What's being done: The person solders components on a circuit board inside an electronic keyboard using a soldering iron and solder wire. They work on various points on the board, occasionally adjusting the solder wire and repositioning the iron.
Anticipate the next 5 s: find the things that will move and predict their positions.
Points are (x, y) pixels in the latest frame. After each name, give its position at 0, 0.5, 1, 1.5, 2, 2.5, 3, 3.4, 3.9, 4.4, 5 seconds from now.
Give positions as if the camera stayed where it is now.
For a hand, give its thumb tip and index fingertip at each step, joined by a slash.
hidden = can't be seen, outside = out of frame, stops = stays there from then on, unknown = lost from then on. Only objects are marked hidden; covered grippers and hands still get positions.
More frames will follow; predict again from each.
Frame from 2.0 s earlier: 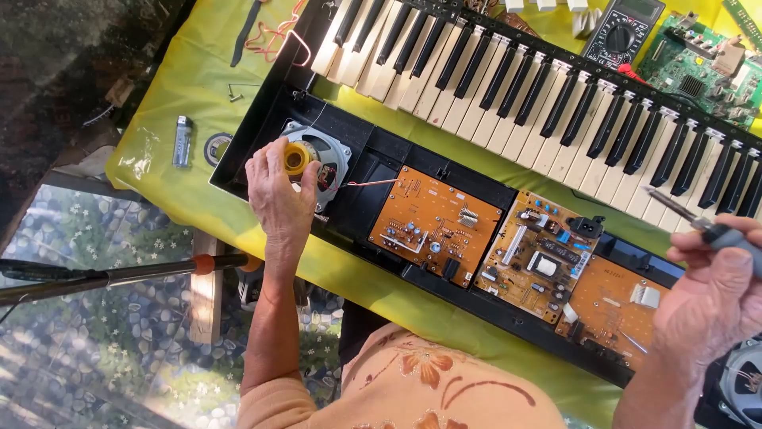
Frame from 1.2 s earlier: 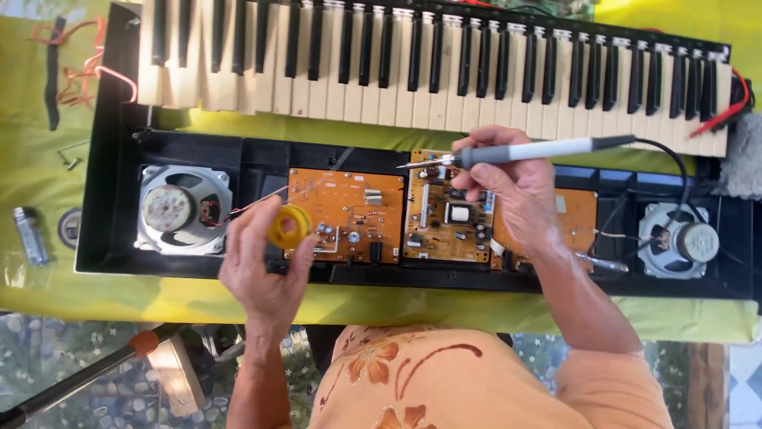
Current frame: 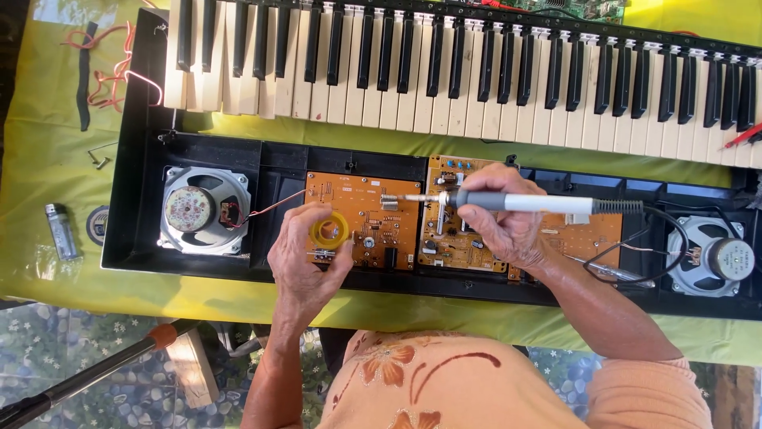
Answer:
yellow solder wire spool: (330, 230) (316, 253) (292, 278) (274, 266) (258, 255) (265, 254) (277, 246) (280, 237) (268, 238) (285, 236) (282, 236)
white and grey soldering iron: (514, 203) (475, 237) (461, 246) (413, 252) (410, 248) (399, 228) (395, 231) (394, 232) (393, 234) (389, 244) (391, 245)
left hand: (347, 240)/(329, 212) (335, 263)/(317, 237) (307, 284)/(293, 260) (289, 269)/(277, 247) (280, 263)/(251, 231) (283, 271)/(264, 227) (290, 260)/(276, 216) (292, 251)/(283, 209) (276, 245)/(265, 210) (290, 252)/(288, 209) (294, 256)/(273, 207)
right hand: (461, 204)/(463, 188) (427, 239)/(429, 221) (413, 254)/(413, 229) (370, 257)/(367, 243) (366, 253)/(357, 245) (355, 245)/(349, 225) (350, 246)/(346, 228) (348, 245)/(344, 226) (349, 247)/(345, 228) (347, 253)/(340, 236) (349, 253)/(341, 237)

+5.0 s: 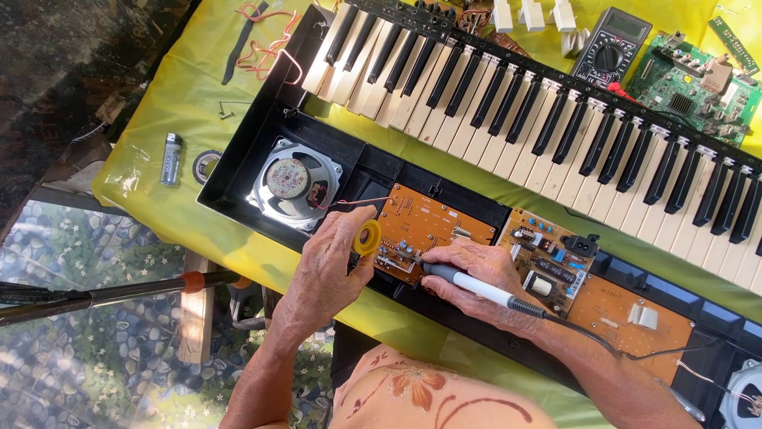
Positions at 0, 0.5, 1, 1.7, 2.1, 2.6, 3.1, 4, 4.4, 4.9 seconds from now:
yellow solder wire spool: (367, 237) (364, 236) (360, 236) (360, 238) (362, 236) (359, 233) (360, 233) (353, 235) stops
left hand: (367, 258)/(372, 209) (366, 255)/(371, 204) (363, 256)/(367, 203) (362, 257)/(366, 207) (363, 253)/(366, 203) (361, 250)/(366, 201) (362, 251)/(366, 204) (355, 254)/(360, 208) stops

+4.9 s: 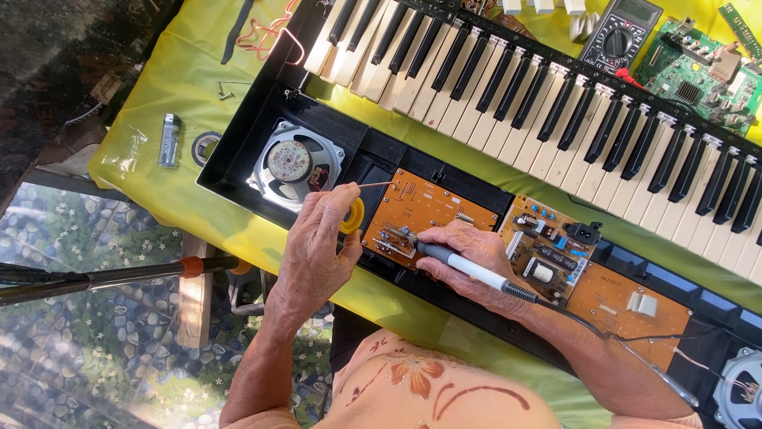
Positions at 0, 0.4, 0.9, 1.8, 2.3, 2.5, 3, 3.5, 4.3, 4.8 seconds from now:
yellow solder wire spool: (351, 216) (349, 210) (369, 208) (395, 200) (386, 202) (380, 208) (367, 206) (386, 215) (383, 203) (379, 203)
white and grey soldering iron: (461, 265) (491, 248) (518, 248) (517, 249) (518, 245) (520, 243) (523, 240) stops
left hand: (353, 234)/(357, 188) (356, 225)/(356, 185) (375, 228)/(371, 208) (393, 218)/(398, 180) (390, 219)/(388, 183) (383, 222)/(378, 189) (358, 217)/(354, 186) (374, 218)/(376, 191) (372, 208)/(371, 182) (369, 207)/(367, 182)
right hand: (418, 259)/(417, 235) (446, 243)/(448, 219) (476, 243)/(481, 222) (477, 246)/(479, 228) (477, 241)/(481, 225) (477, 240)/(481, 226) (483, 239)/(487, 226) (485, 234)/(487, 222) stops

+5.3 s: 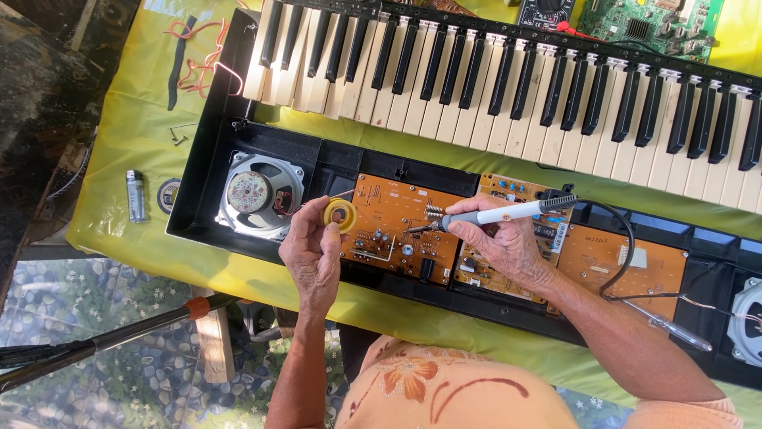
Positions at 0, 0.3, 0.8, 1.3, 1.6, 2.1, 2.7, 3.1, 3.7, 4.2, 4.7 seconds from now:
yellow solder wire spool: (339, 216) (329, 214) (300, 220) (307, 220) (308, 220) (310, 220) (307, 224) (302, 226) stops
white and grey soldering iron: (489, 216) (488, 215) (450, 216) (441, 237) (435, 241) (434, 242) (434, 241) (434, 242) (432, 241) (432, 240) (435, 234)
left hand: (330, 223)/(324, 200) (319, 223)/(310, 199) (288, 226)/(282, 203) (296, 225)/(289, 202) (296, 225)/(288, 202) (298, 226)/(290, 203) (295, 229)/(286, 207) (289, 232)/(282, 210) stops
right hand: (448, 224)/(450, 210) (450, 209)/(445, 217) (406, 227)/(408, 211) (399, 245)/(402, 224) (397, 246)/(398, 225) (397, 244)/(396, 226) (397, 245)/(396, 225) (397, 247)/(396, 226) (394, 249)/(394, 224) (393, 248)/(393, 224) (395, 242)/(399, 220)

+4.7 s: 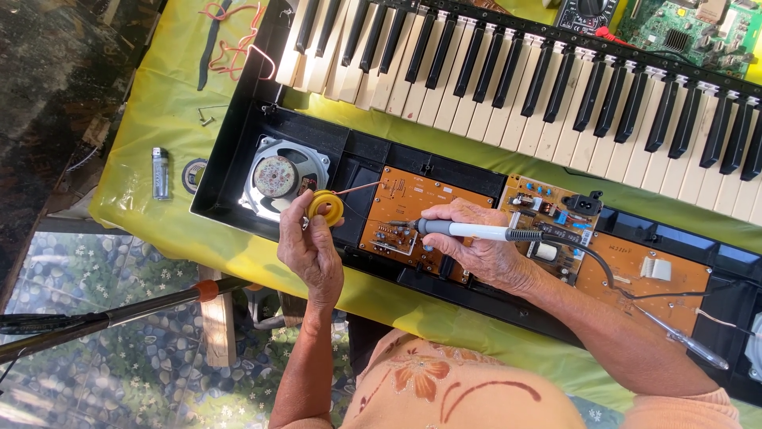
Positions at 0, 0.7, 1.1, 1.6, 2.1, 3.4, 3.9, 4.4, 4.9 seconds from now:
yellow solder wire spool: (325, 209) (320, 212) (334, 212) (336, 212) (335, 211) (330, 214) (342, 217) (373, 247) (398, 245)
white and grey soldering iron: (462, 230) (470, 235) (466, 239) (459, 245) (458, 245) (459, 239) (479, 232) (524, 248) (507, 273)
left hand: (311, 215)/(304, 192) (305, 219)/(302, 191) (320, 216)/(318, 190) (322, 215)/(321, 190) (322, 216)/(320, 190) (314, 219)/(314, 194) (327, 225)/(328, 194) (364, 266)/(353, 230) (392, 260)/(383, 232)
right hand: (421, 235)/(426, 214) (432, 241)/(430, 215) (429, 248)/(430, 219) (421, 251)/(421, 228) (420, 246)/(419, 228) (420, 240)/(420, 222) (436, 237)/(437, 218) (478, 258)/(478, 231) (464, 272)/(464, 252)

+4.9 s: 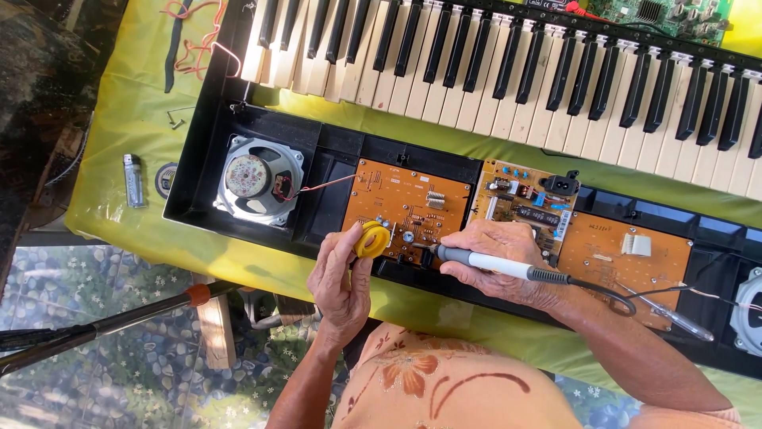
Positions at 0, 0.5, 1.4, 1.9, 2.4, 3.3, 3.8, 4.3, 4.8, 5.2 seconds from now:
yellow solder wire spool: (371, 240) (368, 236) (361, 241) (364, 241) (365, 243) (384, 271) (384, 262) (379, 255) (377, 249) (374, 244)
white and grey soldering iron: (481, 261) (481, 260) (484, 256) (484, 256) (486, 257) (494, 258) (504, 256) (505, 254) (500, 260) (514, 248)
left hand: (366, 255)/(355, 228) (365, 248)/(352, 222) (361, 254)/(342, 228) (362, 254)/(344, 229) (365, 257)/(346, 231) (383, 286)/(365, 258) (382, 280)/(360, 248) (373, 272)/(353, 243) (371, 265)/(352, 236) (369, 261)/(348, 230)
right hand: (439, 263)/(438, 242) (440, 263)/(438, 241) (442, 261)/(441, 238) (442, 260)/(441, 237) (444, 261)/(444, 239) (454, 255)/(452, 245) (462, 260)/(468, 248) (469, 254)/(468, 249) (466, 263)/(465, 253) (470, 250)/(473, 236)

